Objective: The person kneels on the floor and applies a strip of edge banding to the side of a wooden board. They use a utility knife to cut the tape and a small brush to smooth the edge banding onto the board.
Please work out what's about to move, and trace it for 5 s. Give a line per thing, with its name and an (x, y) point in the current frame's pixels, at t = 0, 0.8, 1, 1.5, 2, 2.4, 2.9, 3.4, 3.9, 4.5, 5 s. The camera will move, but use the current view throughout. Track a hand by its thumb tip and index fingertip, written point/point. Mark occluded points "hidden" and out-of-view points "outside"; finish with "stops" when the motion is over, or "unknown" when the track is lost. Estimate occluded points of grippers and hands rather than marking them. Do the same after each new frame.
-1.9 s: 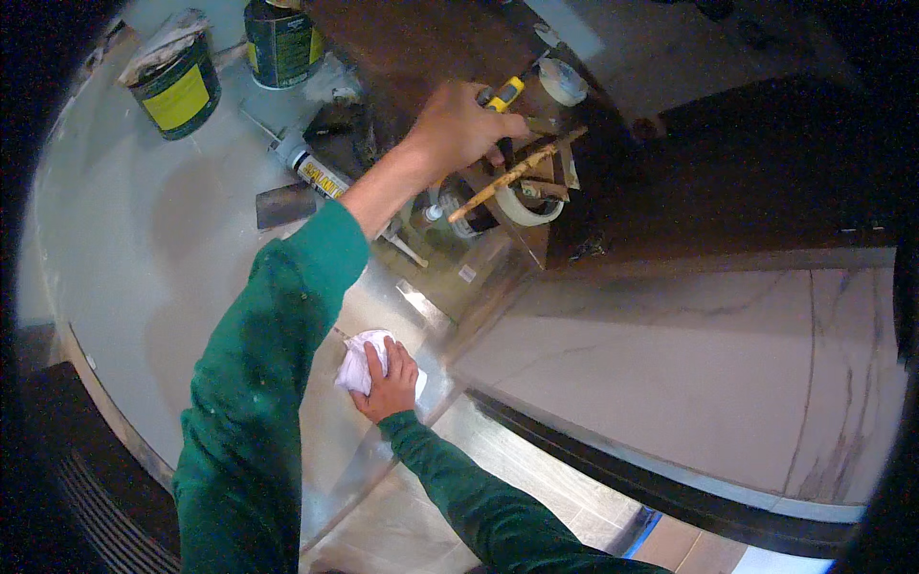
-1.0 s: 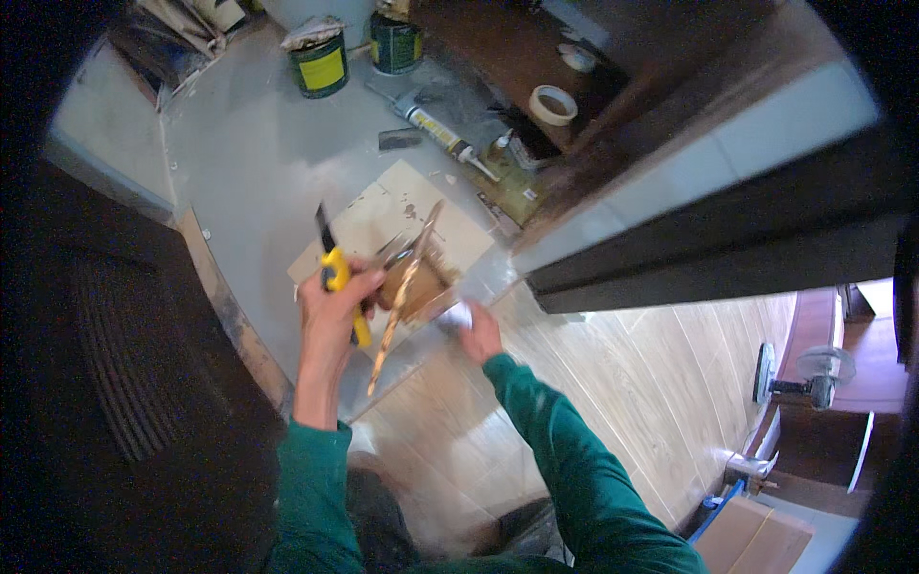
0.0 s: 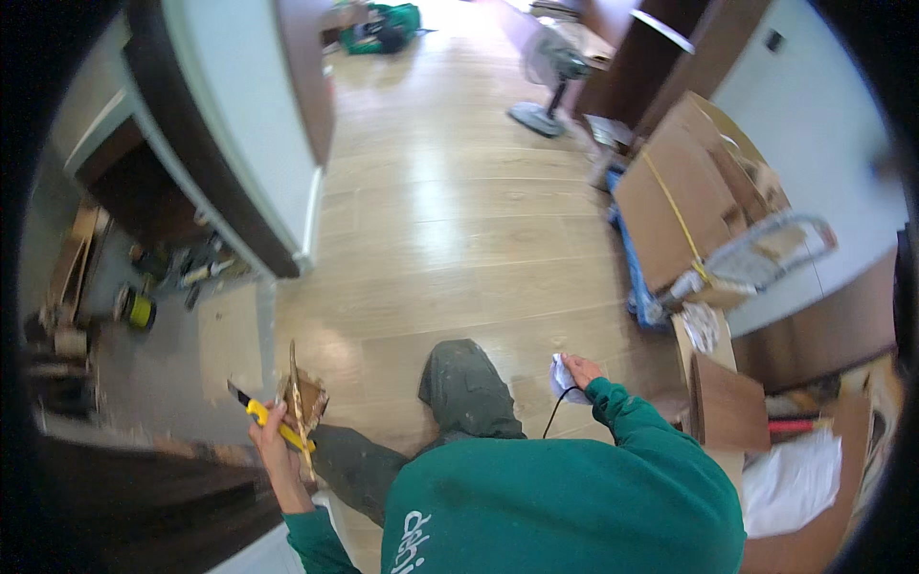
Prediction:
yellow and black utility knife: (273, 420) (296, 377) (329, 365) (425, 382) (659, 427) (681, 472) (696, 479) (647, 425) (622, 434) (660, 471) (655, 483)
small cardboard glue tray with stick: (302, 397) (345, 378) (379, 372) (470, 402) (667, 465) (691, 508) (706, 519) (702, 505) (697, 503) (710, 504) (710, 504)
clean white cloth: (566, 379) (625, 486) (643, 514) (660, 553) (716, 540) (698, 558) (701, 557) (692, 536) (683, 540) (699, 508) (707, 491)
left hand: (277, 402)/(272, 400) (316, 367)/(311, 359) (352, 356)/(347, 347) (451, 380)/(444, 367) (672, 443)/(665, 425) (694, 493)/(687, 481) (710, 499)/(701, 492) (656, 444)/(646, 438) (635, 448)/(625, 442) (661, 491)/(665, 488) (657, 504)/(656, 499)
right hand: (560, 357)/(564, 361) (626, 464)/(628, 455) (653, 481)/(654, 484) (674, 530)/(674, 528) (691, 509)/(683, 494) (689, 530)/(681, 523) (699, 539)/(688, 536) (699, 522)/(692, 522) (699, 521)/(688, 519) (687, 486)/(681, 480) (698, 487)/(698, 480)

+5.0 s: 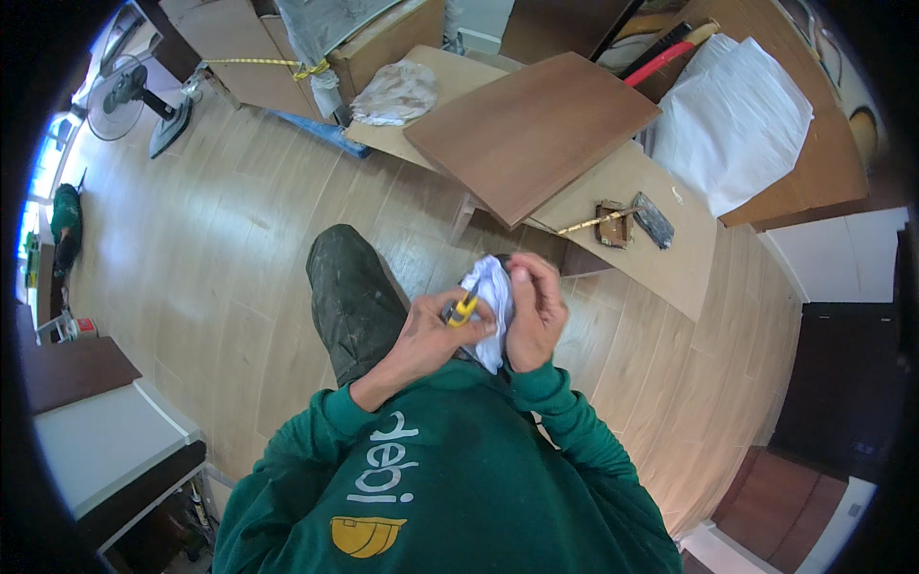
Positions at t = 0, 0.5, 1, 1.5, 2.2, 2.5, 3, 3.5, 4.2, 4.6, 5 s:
yellow and black utility knife: (462, 310) (511, 293) (478, 304) (451, 290) (451, 294) (447, 280) (451, 282) (451, 278) (452, 276) (449, 274) (443, 266)
clean white cloth: (488, 309) (496, 255) (366, 289) (365, 273) (360, 262) stops
left hand: (488, 328)/(485, 321) (491, 321)/(487, 286) (377, 272)/(356, 270) (367, 262)/(346, 233) (451, 234)/(469, 189) (436, 223)/(451, 179) (454, 288)/(458, 270) (451, 306)/(458, 285) (453, 299)/(456, 284) (453, 295)/(454, 281) (444, 290)/(441, 277)
right hand: (522, 268)/(518, 256) (535, 258)/(522, 262) (498, 243)/(481, 255) (480, 247)/(476, 243) (477, 254)/(470, 248) (475, 244)/(468, 239) (480, 251)/(475, 245) (478, 246)/(475, 241) (477, 246)/(473, 239) (474, 243)/(470, 237) (466, 233)/(461, 229)

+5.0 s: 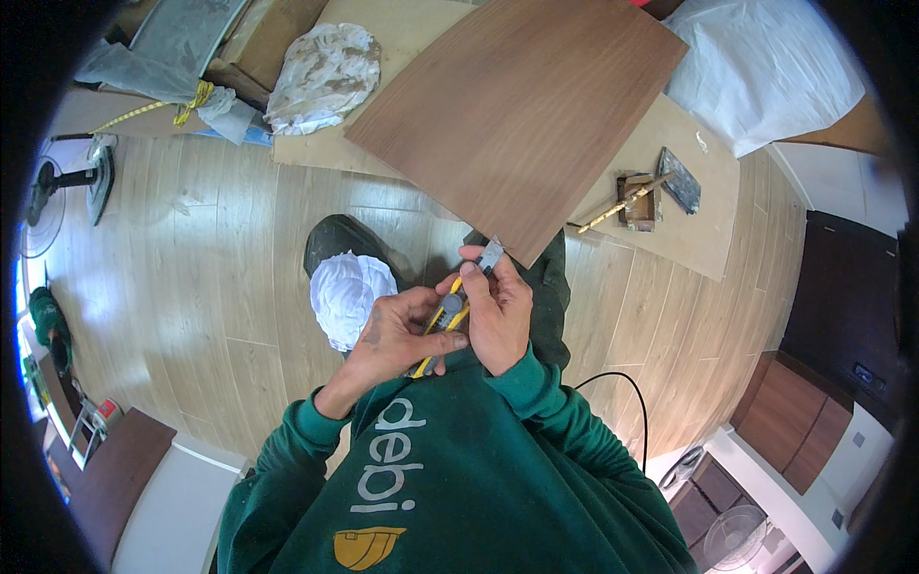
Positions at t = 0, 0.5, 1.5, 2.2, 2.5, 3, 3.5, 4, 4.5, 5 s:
yellow and black utility knife: (449, 311) (435, 334) (495, 392) (485, 386) (469, 352) (438, 299) (433, 292) (428, 287) (417, 277) (424, 283)
left hand: (459, 340)/(450, 320) (422, 338)/(427, 315) (443, 298)/(449, 296) (438, 292)/(447, 289) (408, 292)/(411, 287) (449, 328)/(436, 305) (442, 323)/(433, 304) (438, 316)/(430, 298) (428, 307)/(419, 289) (434, 313)/(426, 294)
right hand: (468, 263)/(460, 253) (436, 287)/(428, 273) (473, 343)/(456, 337) (452, 337)/(447, 344) (471, 301)/(456, 303) (460, 260)/(443, 261) (456, 255)/(441, 256) (450, 248)/(435, 251) (434, 237)/(421, 236) (446, 245)/(432, 248)

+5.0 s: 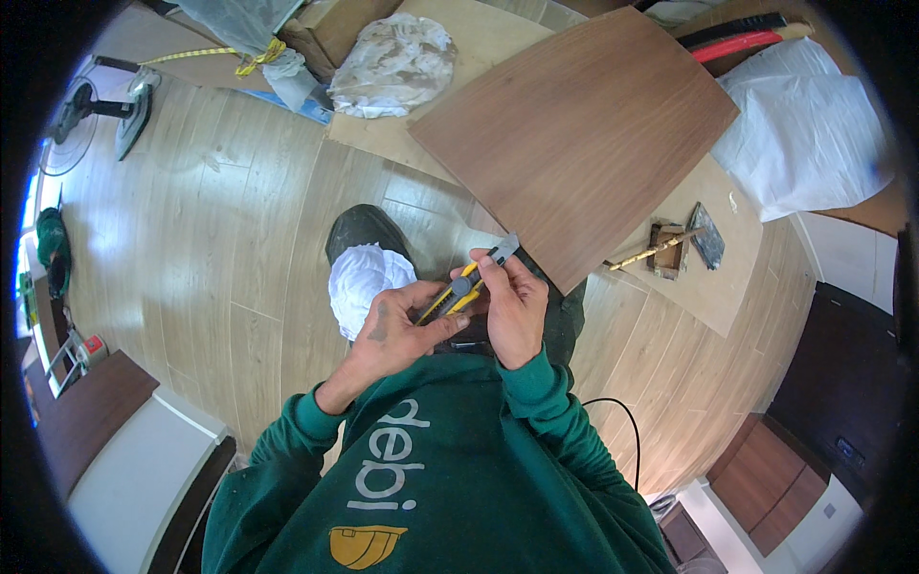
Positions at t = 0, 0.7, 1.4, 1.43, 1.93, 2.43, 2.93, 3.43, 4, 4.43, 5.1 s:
yellow and black utility knife: (458, 290) (441, 269) (418, 245) (418, 244) (427, 329) (444, 297) (454, 278) (437, 256) (415, 234) (420, 239) (394, 209)
left hand: (464, 320)/(457, 300) (449, 300)/(443, 288) (423, 275)/(418, 264) (422, 275)/(416, 264) (415, 247)/(421, 246) (417, 257)/(417, 250) (439, 298)/(442, 289) (423, 280)/(426, 270) (401, 255)/(404, 249) (405, 259)/(409, 252) (380, 227)/(384, 225)
right hand: (487, 257)/(472, 257) (465, 236)/(452, 235) (436, 210)/(426, 213) (435, 209)/(424, 211) (419, 278)/(411, 281) (477, 243)/(463, 248) (485, 232)/(472, 235) (463, 208)/(452, 214) (439, 185)/(429, 193) (444, 188)/(434, 199) (417, 161)/(409, 171)

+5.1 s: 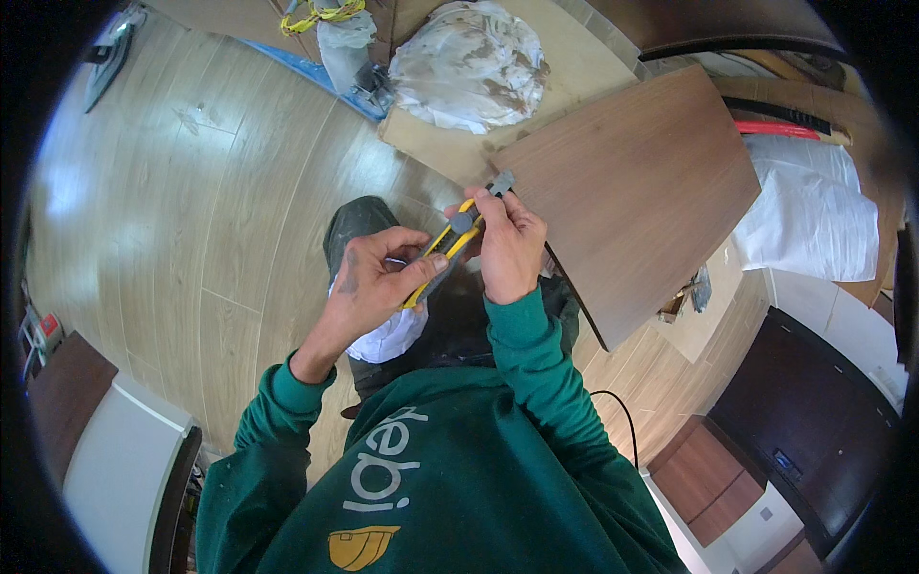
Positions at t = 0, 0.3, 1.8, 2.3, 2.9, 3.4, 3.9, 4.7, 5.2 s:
yellow and black utility knife: (451, 238) (439, 224) (699, 335) (688, 312) (686, 319) (695, 310) (703, 274) (705, 305) (705, 305)
clean white cloth: (382, 319) (382, 319) (382, 319) (382, 319) (382, 319) (382, 319) (382, 319) (382, 319) (355, 345)
left hand: (440, 261)/(432, 251) (427, 246)/(422, 237) (436, 358)/(429, 347) (496, 348)/(511, 326) (544, 339)/(581, 303) (535, 364)/(555, 336) (452, 355)/(442, 349) (407, 355)/(399, 337) (397, 349)/(362, 318)
right hand: (484, 188)/(467, 194) (469, 174)/(455, 181) (723, 312)/(716, 304) (708, 285)/(699, 283) (705, 290)/(698, 288) (706, 275)/(698, 274) (696, 252)/(701, 249) (652, 256)/(630, 252) (640, 271)/(621, 271)

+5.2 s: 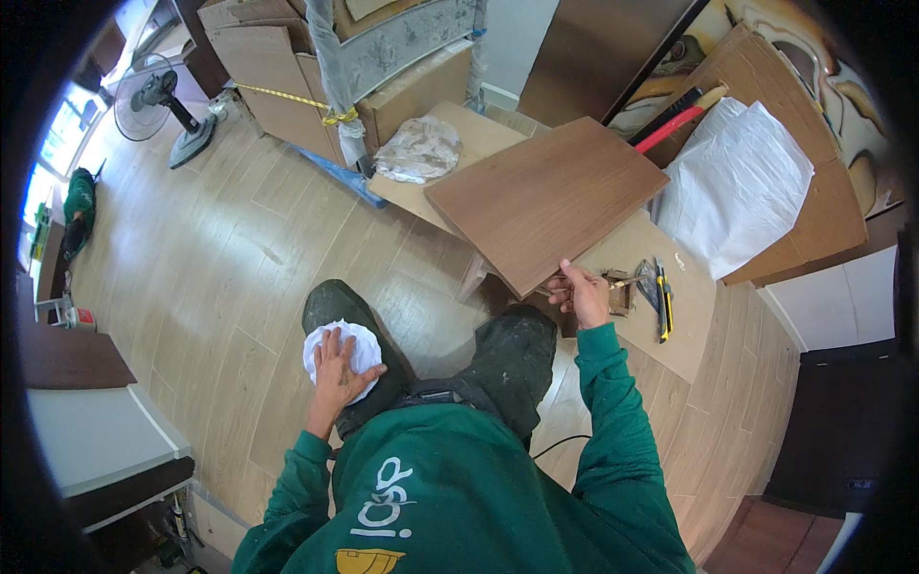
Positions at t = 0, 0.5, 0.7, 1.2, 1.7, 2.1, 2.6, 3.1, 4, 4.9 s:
clean white cloth: (342, 357) (339, 357) (341, 356) (337, 352) (340, 352) (338, 351) (432, 216) (432, 192) (525, 210) (606, 160)
left hand: (376, 368)/(351, 338) (363, 360)/(352, 338) (363, 358)/(353, 336) (356, 353)/(350, 335) (360, 353)/(352, 333) (354, 349)/(349, 331) (435, 208)/(445, 189) (455, 194)/(476, 195) (526, 229)/(548, 210) (612, 181)/(620, 170)
right hand: (562, 261)/(554, 276) (511, 310)/(532, 273) (502, 277)/(531, 237) (498, 268)/(527, 238) (501, 251)/(526, 238) (522, 276)/(539, 262) (545, 376)/(546, 372) (549, 390)/(547, 388) (546, 385)/(545, 383) (546, 393)/(541, 394)

